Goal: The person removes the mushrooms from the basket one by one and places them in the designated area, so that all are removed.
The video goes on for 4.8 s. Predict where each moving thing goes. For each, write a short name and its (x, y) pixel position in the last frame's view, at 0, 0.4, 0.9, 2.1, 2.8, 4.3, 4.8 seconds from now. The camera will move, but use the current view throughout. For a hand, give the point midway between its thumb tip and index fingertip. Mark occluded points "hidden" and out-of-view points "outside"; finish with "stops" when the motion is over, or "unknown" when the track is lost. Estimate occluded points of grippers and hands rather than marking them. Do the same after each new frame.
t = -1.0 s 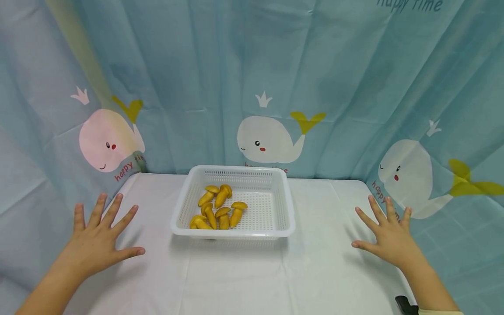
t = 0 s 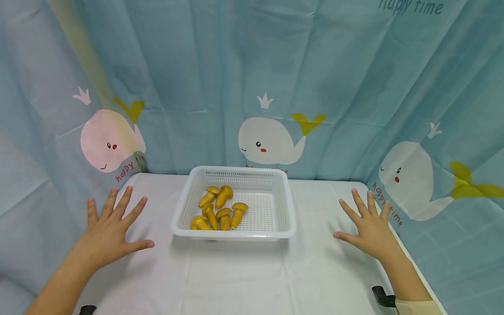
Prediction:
left hand: (141, 223) (143, 219) (152, 216) (175, 215) (177, 217) (177, 219) unknown
right hand: (335, 220) (327, 214) (317, 209) (295, 191) (272, 176) (228, 178) (228, 185)

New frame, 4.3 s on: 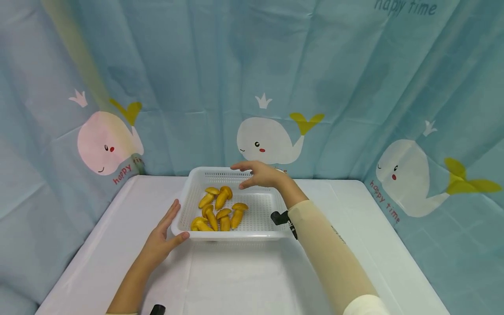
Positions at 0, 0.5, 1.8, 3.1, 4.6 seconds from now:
yellow mushroom: (239, 214) (239, 214) (239, 214) (234, 205) (275, 197)
right hand: (228, 179) (229, 186) (231, 207) (230, 200) (270, 188)

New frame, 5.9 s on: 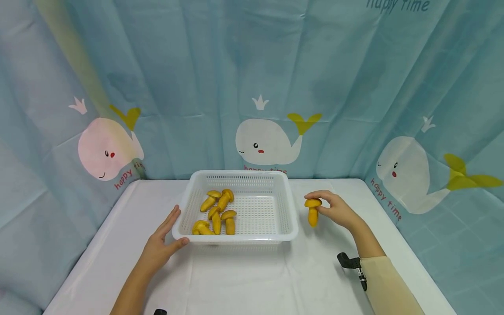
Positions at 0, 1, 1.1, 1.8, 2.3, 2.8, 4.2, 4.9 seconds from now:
yellow mushroom: (313, 211) (302, 209) stops
right hand: (308, 204) (296, 203) (297, 204) (299, 200) (301, 189) (294, 176) (244, 169) (227, 184)

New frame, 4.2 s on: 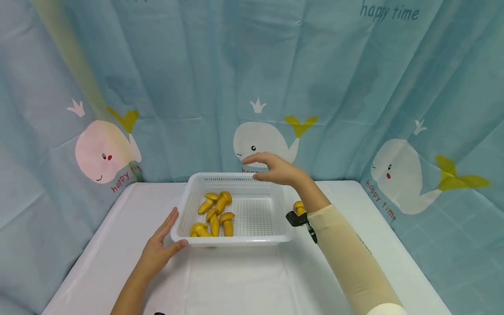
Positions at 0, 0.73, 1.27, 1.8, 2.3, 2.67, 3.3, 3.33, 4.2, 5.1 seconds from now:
right hand: (242, 171) (226, 185) (219, 196) (217, 203) (219, 212) (218, 215) (220, 218) (220, 218) (219, 220) (215, 213)

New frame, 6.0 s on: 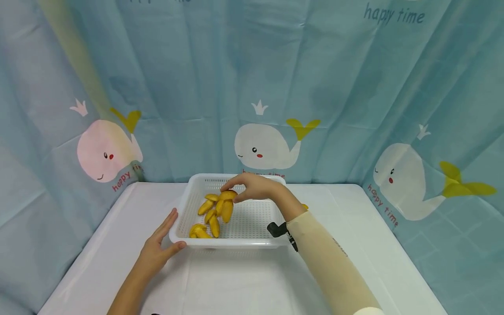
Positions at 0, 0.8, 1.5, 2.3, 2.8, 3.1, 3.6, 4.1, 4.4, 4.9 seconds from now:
yellow mushroom: (228, 205) (254, 209) (282, 219) (307, 218) (311, 218) (318, 213) (329, 212) (327, 214) stops
right hand: (221, 198) (249, 201) (279, 212) (302, 209) (306, 209) (314, 205) (325, 205) (324, 207) stops

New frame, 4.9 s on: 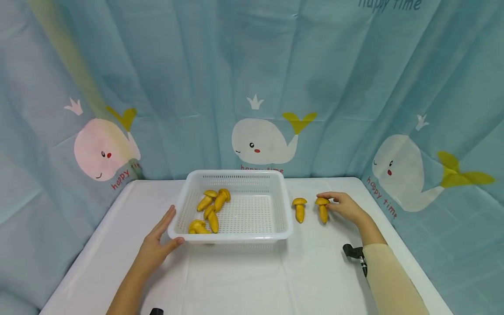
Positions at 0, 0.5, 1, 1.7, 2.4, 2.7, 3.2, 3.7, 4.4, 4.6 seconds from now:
right hand: (319, 202) (317, 202) (316, 202) (318, 200) (310, 184) (300, 182) (280, 175) (257, 162) (229, 163) (229, 166)

